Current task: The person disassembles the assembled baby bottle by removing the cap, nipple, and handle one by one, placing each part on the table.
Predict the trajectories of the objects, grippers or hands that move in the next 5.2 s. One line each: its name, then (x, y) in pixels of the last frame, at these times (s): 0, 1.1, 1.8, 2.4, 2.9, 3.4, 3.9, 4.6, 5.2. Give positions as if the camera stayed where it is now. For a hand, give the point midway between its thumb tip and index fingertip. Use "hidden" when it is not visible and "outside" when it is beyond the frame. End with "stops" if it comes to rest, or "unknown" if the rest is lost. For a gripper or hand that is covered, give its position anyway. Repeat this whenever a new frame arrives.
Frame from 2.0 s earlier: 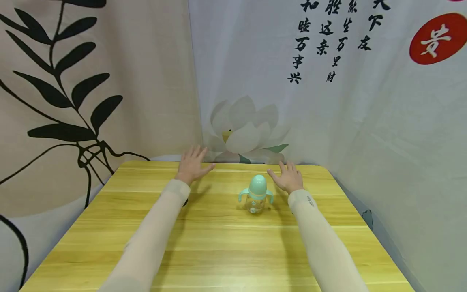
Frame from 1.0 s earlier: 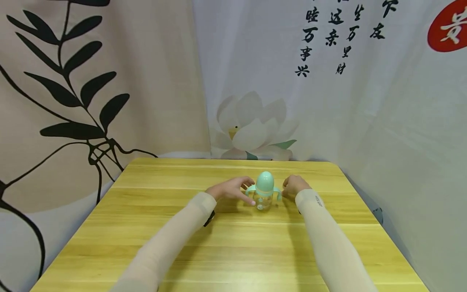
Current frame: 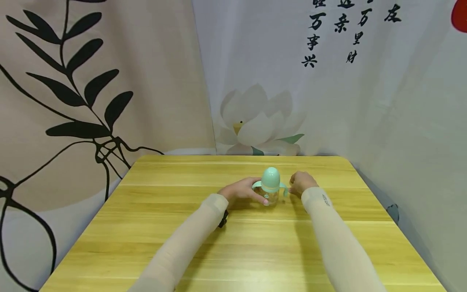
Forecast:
clear baby bottle body: (270, 197) (221, 162) (226, 163) (231, 167) (235, 170) (237, 172) (236, 171) (231, 171) (228, 171)
mint green dome cap: (271, 176) (237, 145) (246, 151) (250, 157) (252, 159) (252, 160) (257, 156) (268, 159) (274, 174)
yellow collar with nipple and straw: hidden (232, 152) (239, 155) (245, 160) (248, 162) (250, 162) (249, 156) (244, 157) (240, 157)
mint green handle ring: (271, 188) (230, 154) (238, 158) (244, 162) (247, 164) (249, 164) (247, 161) (242, 161) (239, 161)
left hand: (265, 192) (220, 165) (221, 161) (228, 166) (232, 171) (233, 172) (232, 170) (226, 170) (223, 169)
right hand: (285, 186) (283, 188) (267, 163) (250, 158) (251, 159) (253, 158) (255, 157) (268, 159) (273, 172)

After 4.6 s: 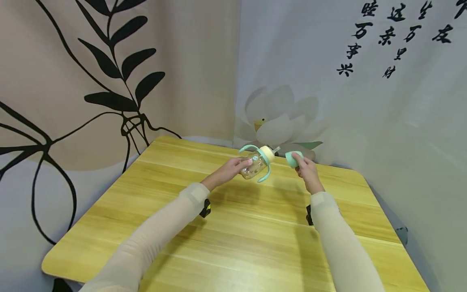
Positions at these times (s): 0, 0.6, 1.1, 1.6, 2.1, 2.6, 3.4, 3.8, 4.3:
clear baby bottle body: (253, 165) (250, 165) (250, 165) (248, 164) (249, 164) (250, 168) (246, 170) (243, 176) (243, 175)
mint green dome cap: (293, 159) (295, 175) (293, 179) (294, 180) stops
yellow collar with nipple and straw: (268, 154) (264, 153) (263, 154) (262, 154) (262, 154) (266, 161) (264, 165) (260, 168) (260, 166)
mint green handle ring: (263, 157) (260, 157) (260, 157) (257, 156) (259, 156) (261, 162) (258, 165) (255, 170) (255, 169)
left hand: (248, 164) (245, 163) (245, 163) (243, 163) (244, 164) (246, 166) (241, 168) (238, 173) (238, 172)
right hand: (290, 160) (290, 173) (289, 177) (290, 179) (282, 161) (262, 159) (256, 162) (253, 170) (252, 167)

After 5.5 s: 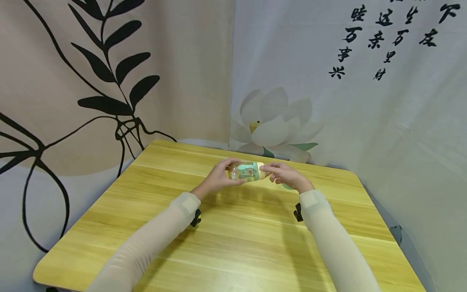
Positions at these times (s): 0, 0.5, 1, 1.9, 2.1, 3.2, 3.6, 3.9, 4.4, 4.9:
clear baby bottle body: (243, 172) (237, 168) (240, 166) (241, 171) (239, 171) (246, 172) (245, 170) (242, 170) (237, 171) (233, 171)
yellow collar with nipple and straw: (261, 170) (257, 163) (259, 160) (260, 164) (258, 164) (267, 170) (269, 166) (280, 151) (281, 161) (275, 165)
mint green handle ring: (255, 171) (250, 164) (252, 163) (253, 167) (251, 167) (258, 171) (257, 168) (253, 168) (248, 168) (243, 168)
left hand: (239, 172) (232, 163) (235, 166) (236, 169) (234, 166) (241, 172) (239, 171) (236, 171) (231, 172) (226, 172)
right hand: (257, 168) (252, 164) (257, 159) (257, 163) (254, 165) (262, 169) (266, 166) (277, 152) (278, 162) (274, 167)

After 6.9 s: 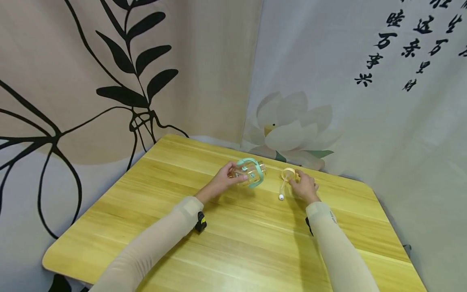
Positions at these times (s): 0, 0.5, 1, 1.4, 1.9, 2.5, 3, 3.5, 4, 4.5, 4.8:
clear baby bottle body: (248, 173) (252, 169) (255, 168) (256, 168) (253, 169) (251, 166) (239, 166) stops
mint green handle ring: (259, 170) (263, 165) (266, 163) (268, 163) (267, 163) (265, 159) (285, 147) (278, 154) (264, 169) (258, 173) (259, 174)
left hand: (240, 174) (243, 170) (245, 168) (247, 169) (245, 169) (244, 164) (232, 165) (230, 165) (227, 166) stops
right hand: (288, 174) (278, 172) (266, 174) (265, 177) (264, 175) (263, 170) (278, 160) (274, 167) (267, 180) stops

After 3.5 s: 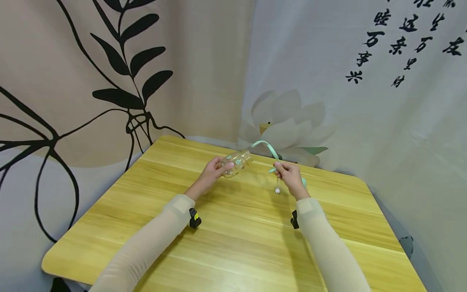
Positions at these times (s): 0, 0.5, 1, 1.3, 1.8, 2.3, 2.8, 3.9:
clear baby bottle body: (235, 163) (232, 164) (234, 164) (234, 165) (233, 164) (232, 155) (224, 149) (223, 156)
mint green handle ring: (273, 152) (260, 167) (255, 171) stops
left hand: (226, 163) (224, 164) (223, 166) (224, 168) (224, 165) (227, 153) (222, 148) (220, 156)
right hand: (270, 165) (264, 178) (262, 180) (263, 181) (262, 178) (268, 173) (275, 169) (288, 179)

